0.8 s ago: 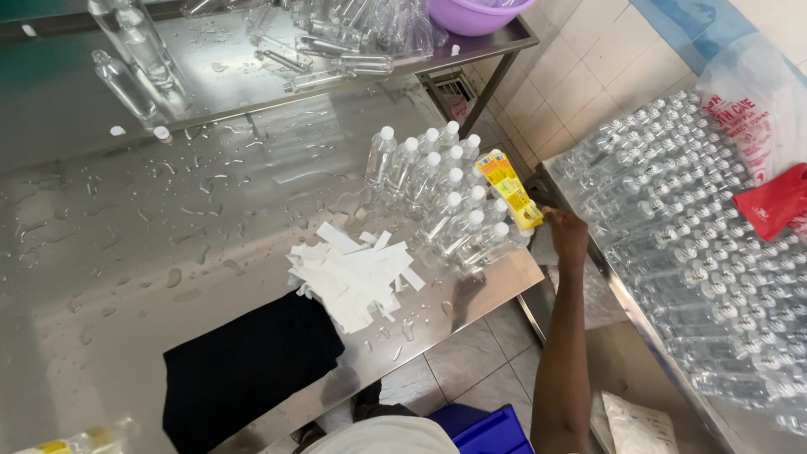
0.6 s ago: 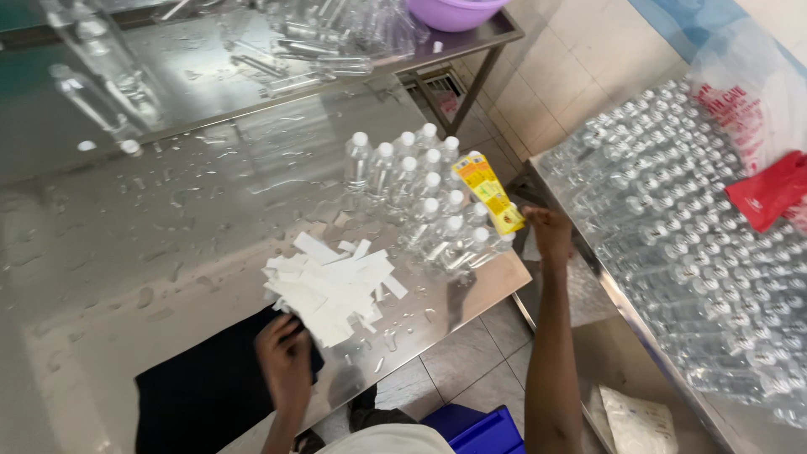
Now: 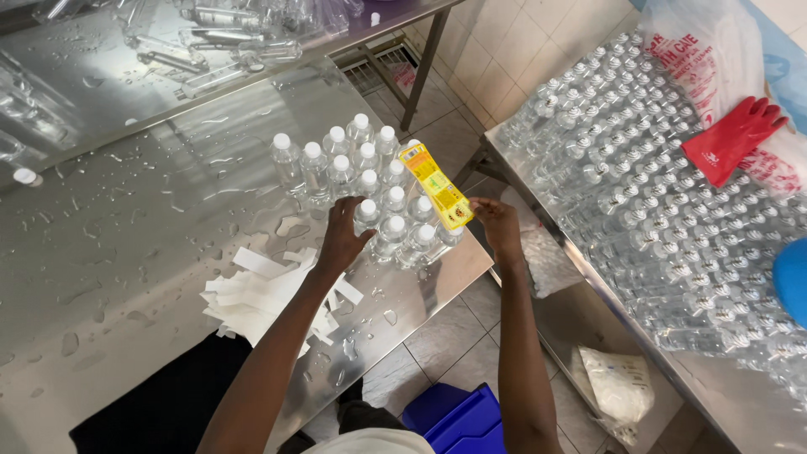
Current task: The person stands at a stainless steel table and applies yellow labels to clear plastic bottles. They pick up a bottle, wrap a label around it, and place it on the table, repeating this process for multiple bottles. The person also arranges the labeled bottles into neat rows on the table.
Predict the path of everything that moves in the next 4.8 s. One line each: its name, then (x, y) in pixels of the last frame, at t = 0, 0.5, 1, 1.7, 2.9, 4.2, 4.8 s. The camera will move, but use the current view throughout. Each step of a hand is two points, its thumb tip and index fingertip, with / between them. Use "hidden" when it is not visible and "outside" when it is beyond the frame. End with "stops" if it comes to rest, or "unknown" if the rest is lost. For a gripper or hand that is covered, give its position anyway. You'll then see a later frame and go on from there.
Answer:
clear plastic bottle with white cap: (364, 223) (242, 273) (198, 421) (184, 428) stops
yellow label: (436, 185) (454, 188) (233, 349) outside outside (177, 420) (270, 365)
white label backing strip: hidden hidden hidden outside outside (177, 420) (270, 365)
left hand: (380, 236)/(371, 196) (242, 286)/(209, 277) (196, 398)/(160, 391) outside/(116, 430) outside (162, 416)/(145, 404) (268, 378)/(266, 358)
right hand: (470, 209)/(469, 202) (505, 218)/(506, 210) (294, 353)/(290, 340) outside outside (299, 326)/(291, 315) (275, 365)/(274, 364)

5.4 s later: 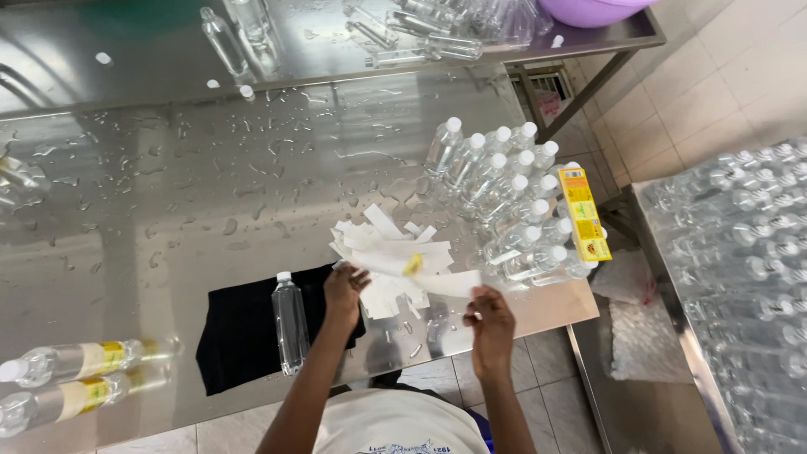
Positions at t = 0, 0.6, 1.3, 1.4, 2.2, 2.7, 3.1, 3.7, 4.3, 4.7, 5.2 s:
clear plastic bottle with white cap: (290, 324) (290, 324) (290, 324) (290, 324) (290, 324) (290, 324) (290, 325) (190, 336) (114, 427) (119, 418) (95, 385)
yellow label: (388, 264) (396, 285) (300, 331) (298, 337) (303, 347) (304, 345) (304, 345) (243, 351) (171, 424) (143, 418) (118, 387)
left hand: (352, 265)/(355, 265) (374, 292)/(383, 283) (281, 343)/(286, 342) (280, 347)/(285, 347) (290, 354)/(274, 351) (291, 355)/(275, 352) (294, 356)/(278, 355) (213, 358)/(230, 332) (157, 427)/(159, 388) (174, 403)/(131, 394) (147, 379)/(81, 386)
right hand: (478, 306)/(475, 295) (421, 331)/(401, 326) (326, 344)/(324, 345) (321, 345)/(320, 352) (318, 352)/(325, 359) (320, 351)/(325, 358) (288, 366)/(327, 348) (241, 389)/(294, 328) outside/(165, 384) (144, 427)/(126, 401) (89, 417)/(98, 334)

